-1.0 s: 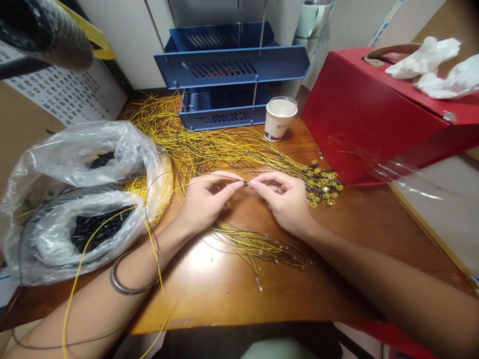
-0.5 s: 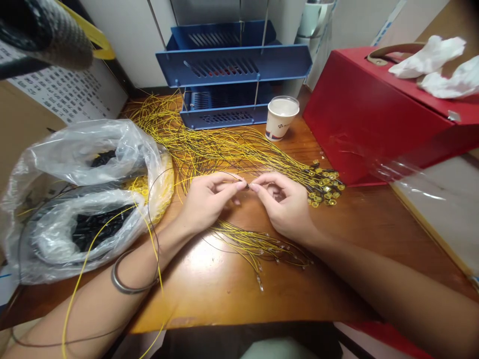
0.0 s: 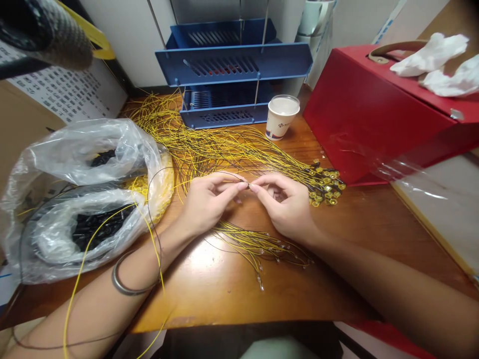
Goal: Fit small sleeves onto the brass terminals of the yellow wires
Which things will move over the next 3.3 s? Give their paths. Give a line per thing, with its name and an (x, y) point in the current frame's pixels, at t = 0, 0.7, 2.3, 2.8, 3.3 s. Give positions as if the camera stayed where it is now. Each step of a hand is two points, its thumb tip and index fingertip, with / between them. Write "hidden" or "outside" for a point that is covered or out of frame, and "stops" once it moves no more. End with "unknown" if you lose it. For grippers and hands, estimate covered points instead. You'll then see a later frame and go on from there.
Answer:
yellow and black wire with terminal: (148, 221) (148, 222) (214, 140) (220, 149) (234, 199)
small black sleeve: (249, 184) (250, 184) (276, 203) (306, 240) (285, 194)
left hand: (249, 186)/(247, 185) (244, 180)/(246, 190) (131, 25)/(159, 57) outside/(127, 21) (170, 88)/(146, 92)
right hand: (252, 187)/(251, 188) (248, 189)/(249, 184) (283, 205)/(282, 212) (311, 236)/(309, 247) (289, 199)/(290, 202)

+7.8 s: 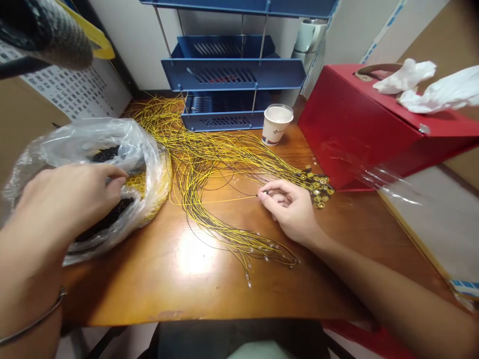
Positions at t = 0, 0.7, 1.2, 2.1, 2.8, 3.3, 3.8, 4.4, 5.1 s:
yellow and black wire with terminal: (228, 199) (227, 201) (246, 188) hidden hidden hidden hidden hidden hidden
small black sleeve: (263, 193) (263, 194) (260, 191) (261, 190) (260, 193) (259, 193) (257, 193) (253, 197) (253, 199)
right hand: (258, 195)/(259, 195) (257, 196)/(259, 196) (256, 195)/(257, 190) (257, 195)/(255, 181) (260, 198)/(255, 192) (258, 197)/(253, 194) (256, 199)/(250, 194) (252, 202)/(244, 198) (251, 206)/(245, 200)

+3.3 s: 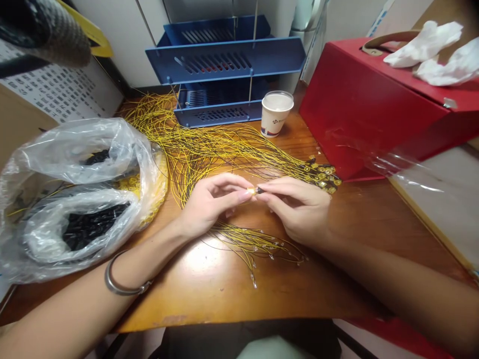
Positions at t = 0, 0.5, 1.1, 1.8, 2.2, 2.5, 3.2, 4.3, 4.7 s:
small black sleeve: (260, 189) (257, 190) (253, 194) (253, 196) (252, 199) (253, 199) (253, 193) stops
small yellow ring cap: (252, 191) (252, 190) (250, 196) (251, 199) (252, 202) (253, 201) (253, 194) (253, 187) (251, 188)
left hand: (254, 195)/(252, 191) (256, 196)/(251, 192) (255, 204)/(245, 196) (261, 207)/(256, 195) (263, 211)/(253, 200) (263, 210)/(252, 202) (260, 205)/(259, 192) (258, 204)/(257, 184) (256, 202)/(256, 185)
right hand: (258, 194)/(253, 191) (256, 195)/(250, 191) (252, 200)/(243, 195) (252, 203)/(245, 198) (250, 205)/(243, 199) (251, 205)/(244, 199) (251, 196)/(259, 178) (251, 198)/(254, 172) (253, 197)/(252, 171)

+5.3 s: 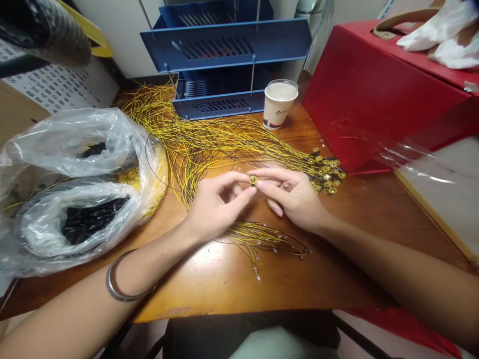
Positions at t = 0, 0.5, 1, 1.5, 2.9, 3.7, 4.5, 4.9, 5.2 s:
small black sleeve: (253, 183) (252, 182) (252, 182) (255, 182) (262, 191) (260, 191) (258, 197) stops
small yellow ring cap: (253, 179) (252, 178) (252, 178) (255, 178) (255, 192) (255, 193) (253, 197) stops
left hand: (257, 192)/(255, 186) (258, 192)/(254, 187) (257, 191)/(254, 187) (260, 192)/(253, 182) (254, 192)/(252, 210) (256, 192)/(257, 205) (251, 194)/(256, 208) (257, 194)/(255, 208) (262, 201)/(256, 208)
right hand: (255, 185)/(246, 176) (253, 184)/(248, 177) (253, 184)/(248, 178) (255, 183)/(253, 176) (258, 197)/(257, 192) (259, 196)/(255, 190) (259, 199)/(253, 197) stops

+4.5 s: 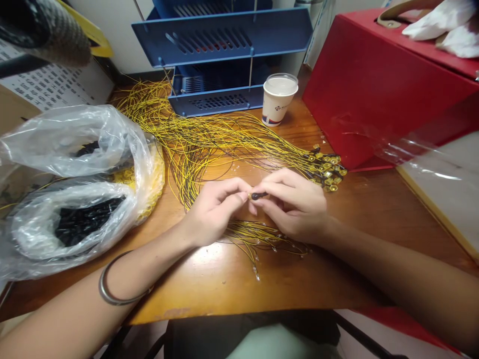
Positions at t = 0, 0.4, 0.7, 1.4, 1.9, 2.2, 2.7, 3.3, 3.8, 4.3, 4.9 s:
small black sleeve: (257, 195) (258, 194) (255, 196) (258, 194) (258, 195) (258, 195) (258, 195) (258, 192) (261, 184) stops
small yellow ring cap: (251, 196) (252, 194) (251, 196) (253, 194) (253, 195) (253, 195) (252, 196) (253, 193) (258, 188) stops
left hand: (250, 193)/(255, 208) (256, 192)/(254, 208) (261, 200)/(255, 207) (258, 196)/(255, 208) (256, 196)/(258, 210) (256, 196)/(258, 209) (254, 194)/(257, 209) (253, 194)/(255, 208) (255, 194)/(256, 191) (251, 191)/(253, 193) (250, 192)/(252, 194)

